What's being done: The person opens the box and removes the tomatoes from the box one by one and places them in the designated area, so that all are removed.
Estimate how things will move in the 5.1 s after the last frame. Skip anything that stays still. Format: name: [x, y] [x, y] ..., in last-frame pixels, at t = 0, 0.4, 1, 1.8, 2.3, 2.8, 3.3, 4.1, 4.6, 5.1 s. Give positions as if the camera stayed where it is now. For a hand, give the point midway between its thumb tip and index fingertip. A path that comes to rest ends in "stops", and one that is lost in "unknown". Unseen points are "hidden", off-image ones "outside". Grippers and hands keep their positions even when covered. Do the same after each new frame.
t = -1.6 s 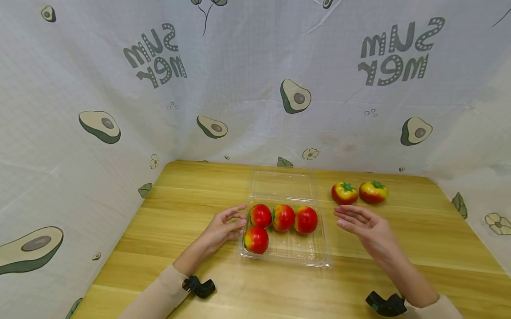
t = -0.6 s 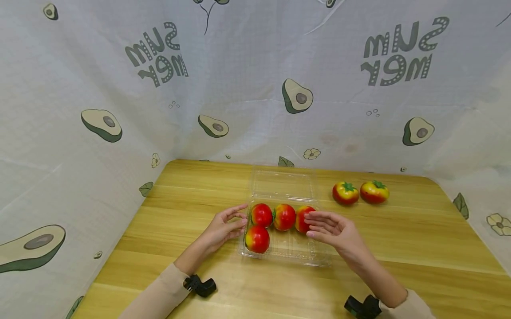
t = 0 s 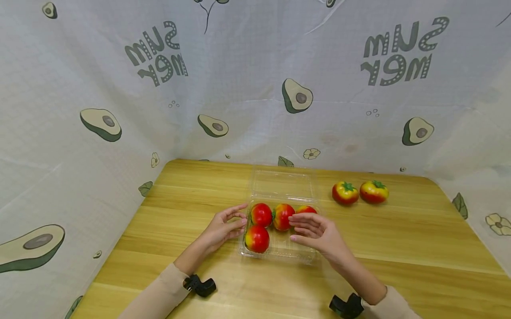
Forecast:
right hand: [302, 229] [292, 231] [277, 236] [267, 238] stops

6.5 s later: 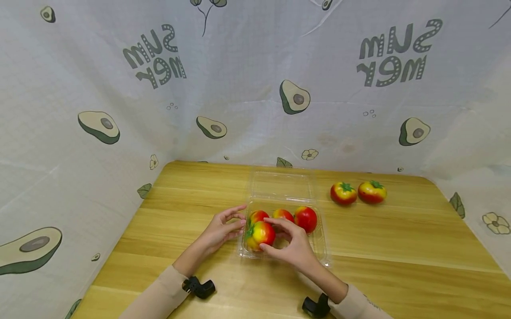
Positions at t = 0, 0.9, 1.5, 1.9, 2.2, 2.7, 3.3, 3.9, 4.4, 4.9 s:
red and yellow tomato: [261, 235] [271, 230] [282, 222] [291, 216] [297, 214] [307, 211] [319, 209] [329, 205] [339, 203] [347, 201]
right hand: [271, 235] [286, 230] [299, 223] [307, 217] [313, 215] [324, 211] [336, 209] [346, 206] [357, 205] [365, 204]

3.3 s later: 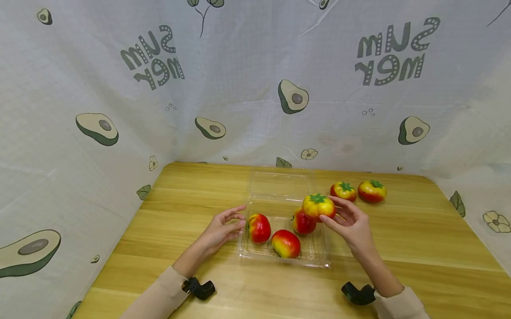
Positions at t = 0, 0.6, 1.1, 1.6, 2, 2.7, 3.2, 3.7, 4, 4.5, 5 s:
red and yellow tomato: [319, 208] [328, 205] [338, 203] [346, 201] [352, 200] [366, 199] [377, 197] [388, 196] [393, 196] [401, 195] [408, 195]
right hand: [335, 209] [346, 206] [356, 204] [364, 203] [371, 201] [385, 202] [398, 200] [409, 197] [414, 197] [421, 198] [428, 197]

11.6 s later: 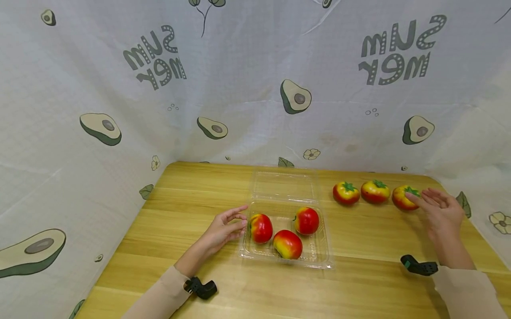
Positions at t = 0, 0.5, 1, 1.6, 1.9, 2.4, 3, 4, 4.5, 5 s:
right hand: [431, 191] [418, 190] [396, 192] [373, 196] [367, 198] [355, 201] [340, 206] [321, 212] [318, 215] [317, 216]

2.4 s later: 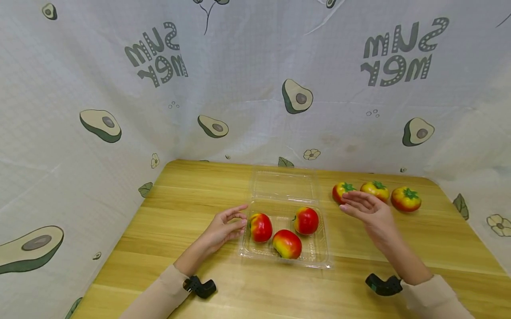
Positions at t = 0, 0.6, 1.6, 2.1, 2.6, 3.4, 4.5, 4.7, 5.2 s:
right hand: [356, 202] [340, 206] [321, 212] [318, 215] [317, 216] [316, 220] [316, 223] [316, 222] [318, 217]

